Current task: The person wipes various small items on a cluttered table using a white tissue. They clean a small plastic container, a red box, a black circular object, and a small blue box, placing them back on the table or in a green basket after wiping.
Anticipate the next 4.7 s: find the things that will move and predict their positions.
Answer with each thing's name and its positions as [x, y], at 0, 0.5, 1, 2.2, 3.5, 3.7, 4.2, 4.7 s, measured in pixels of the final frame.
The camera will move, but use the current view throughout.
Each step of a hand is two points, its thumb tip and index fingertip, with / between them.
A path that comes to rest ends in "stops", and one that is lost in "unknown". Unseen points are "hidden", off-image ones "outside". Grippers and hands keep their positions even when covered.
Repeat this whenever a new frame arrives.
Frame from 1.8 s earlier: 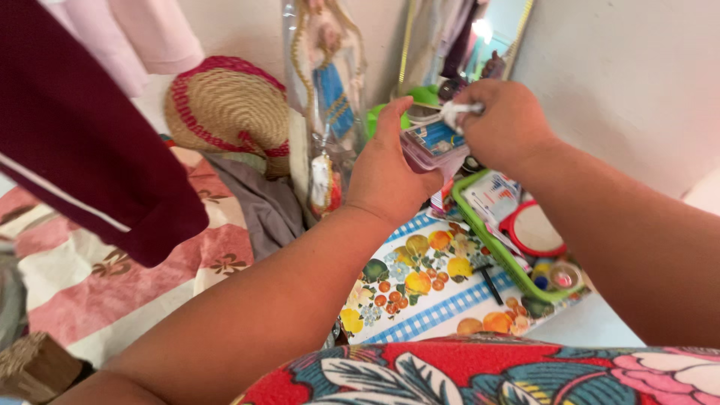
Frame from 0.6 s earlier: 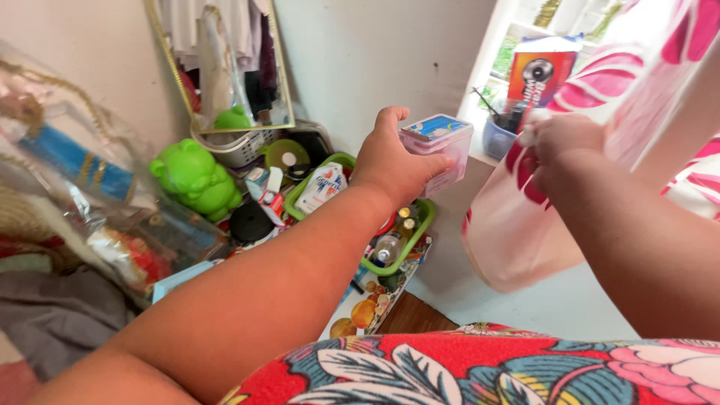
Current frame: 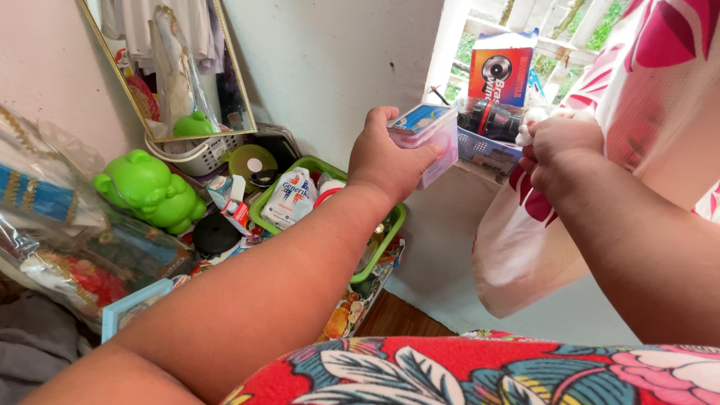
clear plastic container with blue label: [429, 137] [424, 131] [412, 124] [405, 131] [389, 131] [388, 132] [386, 126] [391, 131]
crumpled white tissue: [532, 123] [507, 117] [488, 119] [486, 119] [504, 126] [496, 127] [505, 125] [499, 128]
white curtain with pink flowers: [641, 124] [624, 112] [605, 106] [602, 102] [601, 127] [597, 127] [601, 123] [601, 120]
left hand: [439, 149]/[393, 112] [434, 143]/[388, 110] [422, 135]/[376, 102] [413, 143]/[368, 114] [396, 144]/[355, 110] [393, 146]/[355, 111] [389, 140]/[350, 106] [395, 144]/[357, 110]
right hand: [535, 127]/[549, 118] [504, 113]/[508, 111] [491, 117]/[496, 101] [490, 116]/[489, 117] [499, 129]/[506, 129] [488, 127]/[497, 132] [500, 127]/[510, 129] [492, 129]/[501, 132]

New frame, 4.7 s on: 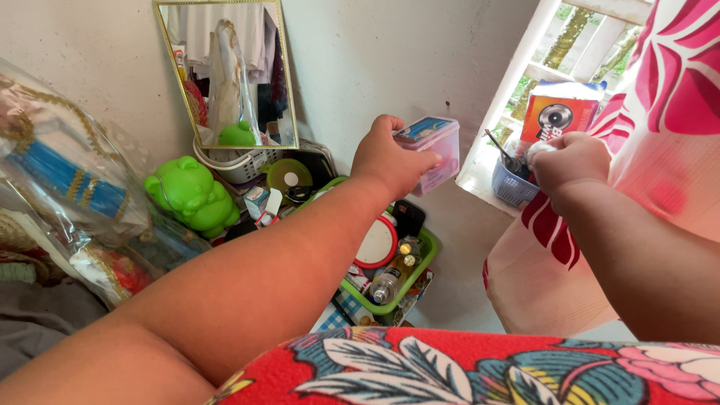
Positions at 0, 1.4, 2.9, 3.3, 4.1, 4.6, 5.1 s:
clear plastic container with blue label: [432, 147] [443, 148] [448, 149] [456, 147] [474, 142] [481, 140] [489, 145]
crumpled white tissue: [539, 152] [554, 152] hidden hidden hidden [527, 153] [528, 147]
white curtain with pink flowers: [650, 152] [664, 160] [643, 150] [649, 148] [658, 141] [674, 133] [686, 134]
left hand: [436, 161]/[399, 125] [448, 163]/[408, 127] [456, 165]/[417, 131] [463, 161]/[425, 128] [483, 159]/[443, 125] [495, 170]/[453, 147] [504, 181]/[465, 152]
right hand: [532, 153]/[541, 157] [545, 154]/[555, 154] [511, 172]/[518, 166] [518, 169]/[525, 152] [523, 155]/[539, 133] [524, 151]/[535, 144] [523, 151]/[535, 144]

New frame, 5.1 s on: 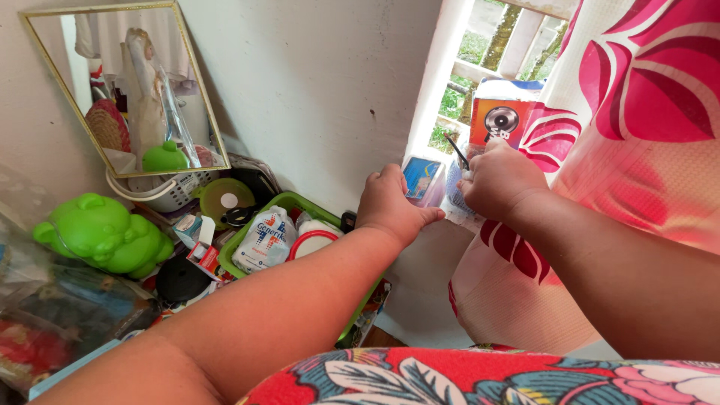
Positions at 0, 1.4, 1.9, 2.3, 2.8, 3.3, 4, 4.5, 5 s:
clear plastic container with blue label: [423, 181] [436, 166] [439, 157] [438, 157] [429, 161] [432, 177] [432, 177] hidden hidden
crumpled white tissue: [466, 178] [469, 175] [471, 173] [471, 171] [466, 172] [446, 174] [370, 208] [330, 242] [294, 267]
white curtain with pink flowers: [613, 163] [641, 151] [651, 147] [647, 152] [648, 160] [616, 183] [495, 246] [321, 316] [321, 316]
left hand: [442, 218]/[401, 188] [443, 194]/[422, 195] [448, 209]/[431, 184] [455, 218]/[431, 181] [453, 224]/[421, 188] [420, 224]/[398, 200] [342, 263]/[325, 240] [294, 293]/[286, 269] [271, 274]/[286, 278]
right hand: [461, 183]/[473, 174] [463, 182]/[468, 172] [465, 182]/[470, 174] [464, 180]/[478, 168] [459, 189]/[469, 174] [435, 192]/[451, 174] [358, 232]/[381, 205] [313, 271]/[344, 240] [277, 296]/[304, 267]

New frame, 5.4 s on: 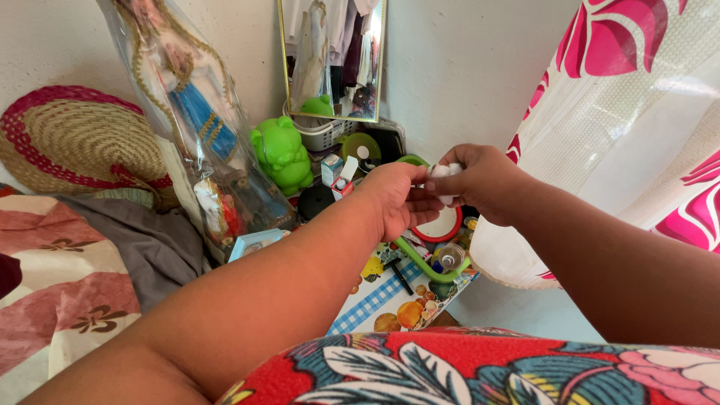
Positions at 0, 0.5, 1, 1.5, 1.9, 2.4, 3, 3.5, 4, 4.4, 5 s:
crumpled white tissue: [446, 177] [440, 170] [435, 169] [425, 167] [424, 168] [422, 166] [409, 175] [403, 164] [416, 153] [415, 152] [422, 155]
left hand: [425, 168]/[435, 180] [430, 169]/[429, 166] [432, 172]/[423, 158] [425, 167]/[424, 151] [420, 169]/[420, 156] [429, 164]/[419, 157] [410, 178]/[397, 157] [406, 165]/[399, 156] [416, 157]/[421, 144] [419, 146]/[419, 148] [409, 148]/[413, 151]
right hand: [429, 184]/[434, 174] [448, 156]/[436, 158] [445, 159]/[439, 157] [441, 163]/[432, 160] [444, 164]/[440, 159] [440, 169]/[436, 166] [442, 176]/[441, 173] [428, 156]/[429, 154] [435, 153]/[435, 151] [427, 163]/[427, 156] [442, 146]/[444, 141]

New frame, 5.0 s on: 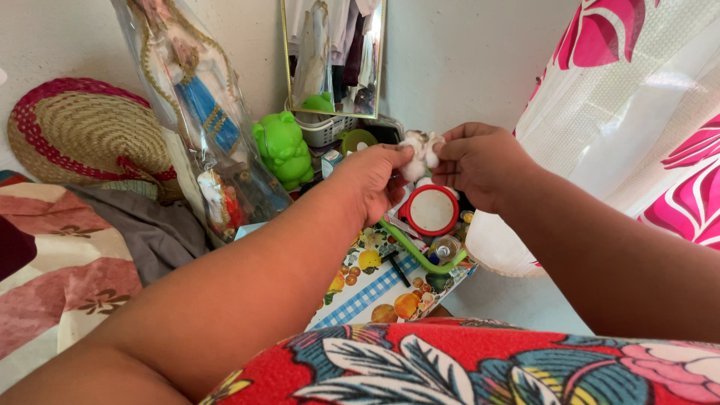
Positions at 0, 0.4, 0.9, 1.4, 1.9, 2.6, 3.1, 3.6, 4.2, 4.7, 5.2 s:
crumpled white tissue: [420, 154] [420, 160] [426, 148] [422, 157] [417, 197] [418, 215] [418, 215] [458, 194] [518, 185] [493, 199] [461, 197]
left hand: [407, 147]/[411, 150] [410, 150]/[416, 154] [402, 145]/[407, 151] [410, 163]/[409, 158] [412, 200]/[406, 197] [378, 203]/[376, 203] [380, 205]/[377, 205] [384, 190]/[382, 191] [415, 199]/[412, 202] [427, 211]/[422, 213] [385, 217]/[381, 219]
right hand: [438, 145]/[441, 140] [421, 155]/[425, 149] [445, 140]/[443, 137] [432, 146]/[430, 145] [412, 186]/[414, 179] [419, 202]/[419, 202] [422, 201]/[421, 201] [463, 185]/[466, 183] [524, 176]/[531, 177] [498, 191]/[496, 191] [464, 190]/[461, 186]

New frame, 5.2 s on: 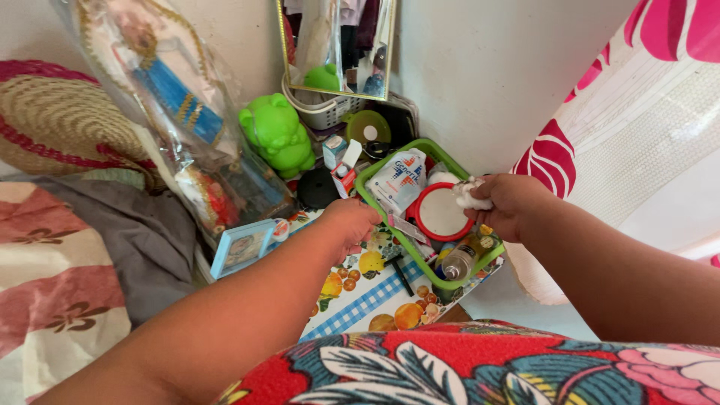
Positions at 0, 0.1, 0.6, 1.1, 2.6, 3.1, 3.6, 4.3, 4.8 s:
crumpled white tissue: [471, 195] [464, 195] [443, 194] [447, 178] [445, 156] [418, 148] [405, 151] [384, 156] [343, 160]
small red box with white flap: [344, 178] [344, 178] [344, 178] [344, 178] [353, 177] [383, 143] [368, 153] [322, 165] [308, 175]
left hand: [381, 218]/[377, 218] [374, 220]/[370, 220] [349, 219]/[347, 218] [348, 193]/[344, 198] [349, 178]/[344, 178] [370, 131]/[361, 115] [361, 161]/[349, 117] [339, 194]/[316, 152] [328, 205]/[301, 163]
right hand: [475, 188]/[473, 180] [466, 189]/[464, 180] [447, 190]/[444, 183] [450, 170]/[444, 165] [445, 147]/[441, 143] [420, 143]/[411, 141] [387, 155]/[369, 149] [377, 135]/[369, 119] [311, 134]/[321, 130]

